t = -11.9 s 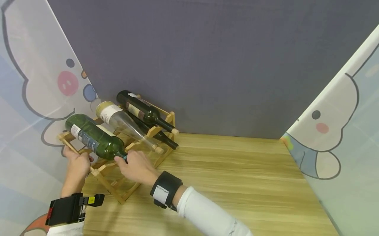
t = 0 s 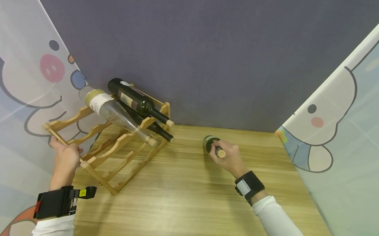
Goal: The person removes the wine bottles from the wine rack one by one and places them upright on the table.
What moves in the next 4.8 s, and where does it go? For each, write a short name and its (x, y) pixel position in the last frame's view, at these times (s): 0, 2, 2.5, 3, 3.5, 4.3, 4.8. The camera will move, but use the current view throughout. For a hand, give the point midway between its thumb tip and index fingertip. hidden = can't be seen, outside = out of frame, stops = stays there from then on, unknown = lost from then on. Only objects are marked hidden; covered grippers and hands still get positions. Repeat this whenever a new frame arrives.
green wine bottle with teal-banded neck: (212, 145) (211, 158) (210, 157) (210, 158) (211, 157) (221, 153) (226, 151)
right hand: (214, 149) (210, 135) (208, 141) (209, 141) (210, 140) (222, 135) (229, 132)

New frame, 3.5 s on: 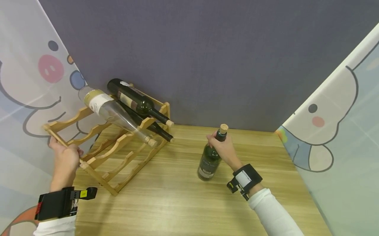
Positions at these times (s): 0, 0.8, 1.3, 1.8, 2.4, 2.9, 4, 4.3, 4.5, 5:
green wine bottle with teal-banded neck: (211, 157) (221, 153) (227, 152) (233, 149) (246, 148) (249, 148) (263, 147) (265, 147) (269, 148) (271, 149)
right hand: (210, 140) (222, 135) (230, 132) (238, 129) (254, 129) (257, 128) (275, 127) (279, 126) (283, 126) (287, 127)

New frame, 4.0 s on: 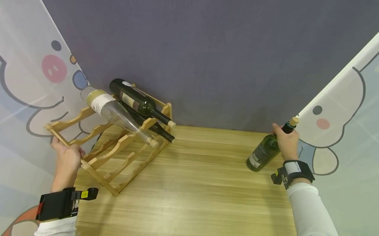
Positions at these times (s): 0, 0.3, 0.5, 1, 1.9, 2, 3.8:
green wine bottle with teal-banded neck: (266, 149) (269, 149) (273, 150) (275, 151) stops
right hand: (279, 128) (283, 127) (288, 128) (292, 129) (308, 115) (310, 111) (185, 86)

